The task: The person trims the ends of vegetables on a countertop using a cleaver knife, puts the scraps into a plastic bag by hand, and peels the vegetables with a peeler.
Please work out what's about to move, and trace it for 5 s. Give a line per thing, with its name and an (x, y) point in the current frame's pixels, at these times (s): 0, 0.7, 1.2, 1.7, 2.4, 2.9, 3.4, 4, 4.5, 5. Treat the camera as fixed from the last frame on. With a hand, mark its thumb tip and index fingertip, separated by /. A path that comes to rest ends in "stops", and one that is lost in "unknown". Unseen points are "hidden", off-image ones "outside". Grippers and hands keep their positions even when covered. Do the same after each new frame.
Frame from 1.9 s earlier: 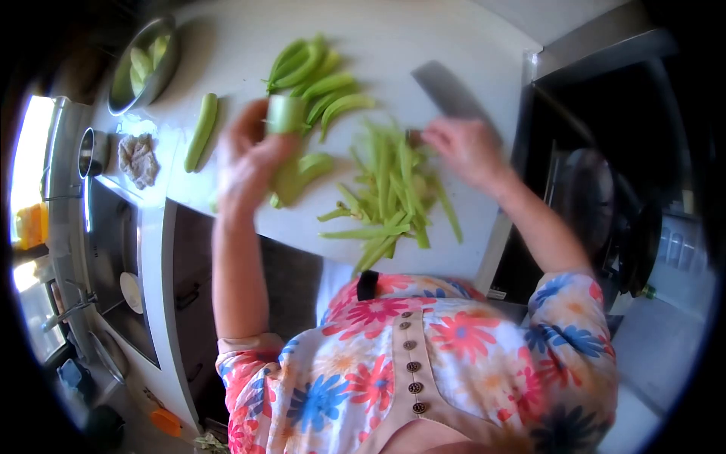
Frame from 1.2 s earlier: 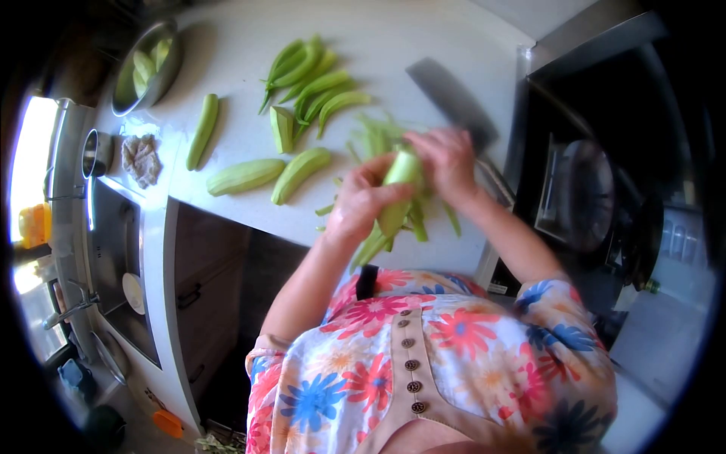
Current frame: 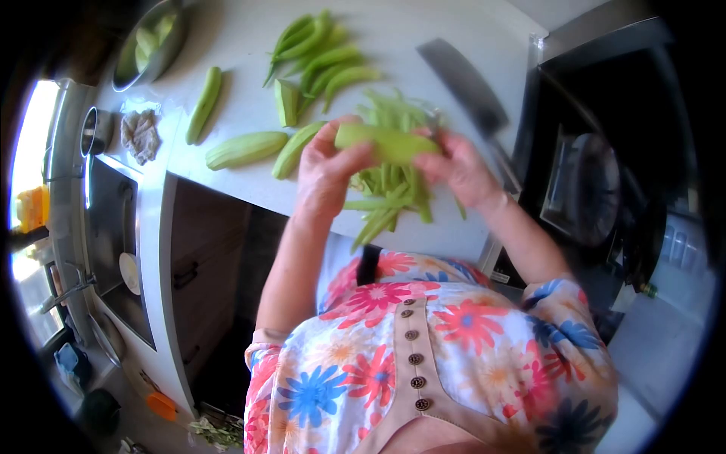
short thick green gourd: (387, 144) (393, 172) (363, 161) (362, 157) (361, 186) (359, 157) (376, 178) (364, 156) (372, 179) (362, 161)
small metal vegetable peeler: (434, 120) (431, 116) (387, 169) (371, 191) (394, 117) (377, 181) (392, 126) (377, 187) (403, 113) (373, 196)
left hand: (365, 143)/(361, 122) (371, 154)/(382, 147) (344, 126)/(373, 130) (343, 129)/(366, 124) (335, 148)/(381, 157) (336, 126)/(357, 123) (360, 140)/(387, 142) (342, 124)/(368, 123) (358, 142)/(377, 132) (344, 123)/(374, 122)
right hand: (417, 156)/(406, 142) (418, 146)/(405, 146) (384, 163)/(400, 157) (363, 185)/(392, 163) (392, 119)/(416, 113) (373, 177)/(402, 158) (391, 127)/(414, 121) (373, 184)/(398, 165) (403, 116)/(414, 115) (370, 190)/(394, 171)

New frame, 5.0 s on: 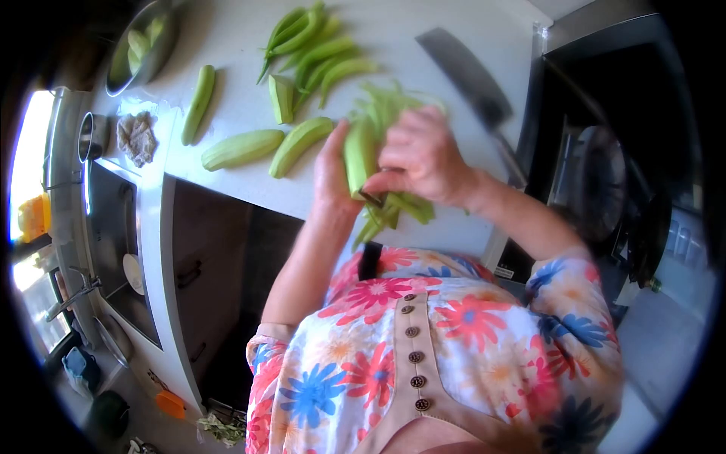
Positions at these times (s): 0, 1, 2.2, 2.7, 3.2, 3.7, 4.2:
short thick green gourd: (361, 159) (364, 161) (373, 184) (364, 157) (364, 178) (363, 158) (361, 169)
small metal vegetable peeler: (372, 196) (374, 191) (398, 110) (375, 193) (400, 111) (374, 191) (396, 139)
left hand: (341, 120)/(372, 117) (349, 125)/(373, 123) (355, 144)/(384, 148) (347, 124)/(372, 119) (345, 142)/(373, 140) (347, 123)/(373, 121) (346, 134)/(375, 133)
right hand: (368, 191)/(394, 169) (371, 188)/(397, 165) (398, 112)/(422, 108) (370, 190)/(397, 170) (397, 110)/(423, 108) (370, 190)/(397, 171) (392, 140)/(419, 130)

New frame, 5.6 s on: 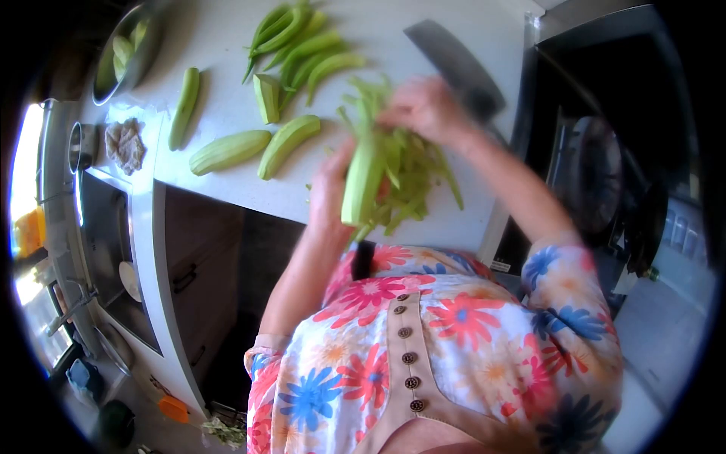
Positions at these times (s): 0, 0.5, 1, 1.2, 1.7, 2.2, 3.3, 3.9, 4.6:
short thick green gourd: (362, 180) (352, 156) (366, 187) (376, 212) (382, 189) (245, 102) (212, 118) stops
long slender green gourd: (185, 108) (185, 108) (185, 108) (185, 108) (185, 108) (185, 108) (185, 108) (185, 108) (186, 86)
small metal vegetable peeler: (382, 125) (363, 195) (390, 138) (395, 134) (407, 147) (410, 140) (428, 146) (413, 147) (411, 148)
left hand: (344, 140)/(371, 138) (335, 121)/(360, 118) (357, 144)/(378, 142) (376, 171)/(389, 158) (399, 207)/(383, 165) (259, 116)/(241, 89) (369, 174)/(361, 158) (386, 174)/(382, 169) (199, 92)/(184, 75)
right hand: (378, 126)/(403, 118) (358, 193)/(386, 171) (387, 145)/(407, 133) (391, 137)/(413, 123) (399, 149)/(418, 142) (402, 134)/(425, 138) (439, 151)/(440, 146) (427, 153)/(429, 150) (412, 160)/(413, 158)

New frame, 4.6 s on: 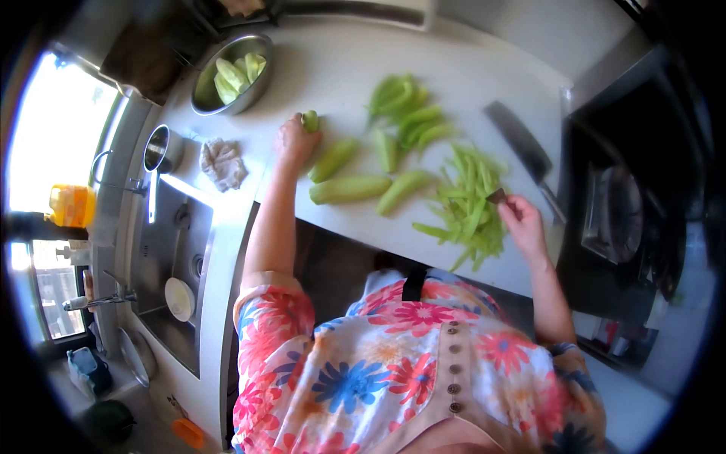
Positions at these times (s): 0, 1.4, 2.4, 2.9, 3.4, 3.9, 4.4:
long slender green gourd: (309, 125) (457, 215) (465, 237) (450, 201) (463, 200) (453, 204) (461, 196)
small metal vegetable peeler: (498, 197) (473, 236) (474, 201) (481, 200) (477, 213) (492, 182) (478, 219)
left hand: (317, 134)/(301, 115) (442, 192)/(464, 194) (454, 207)/(472, 220) (434, 175)/(454, 182) (449, 173)/(466, 179) (440, 177)/(457, 181) (452, 170)/(463, 174)
right hand: (499, 206)/(499, 205) (475, 237)/(485, 227) (473, 204)/(490, 193) (481, 203)/(501, 191) (476, 212)/(494, 199) (489, 179)/(505, 175) (475, 218)/(493, 204)

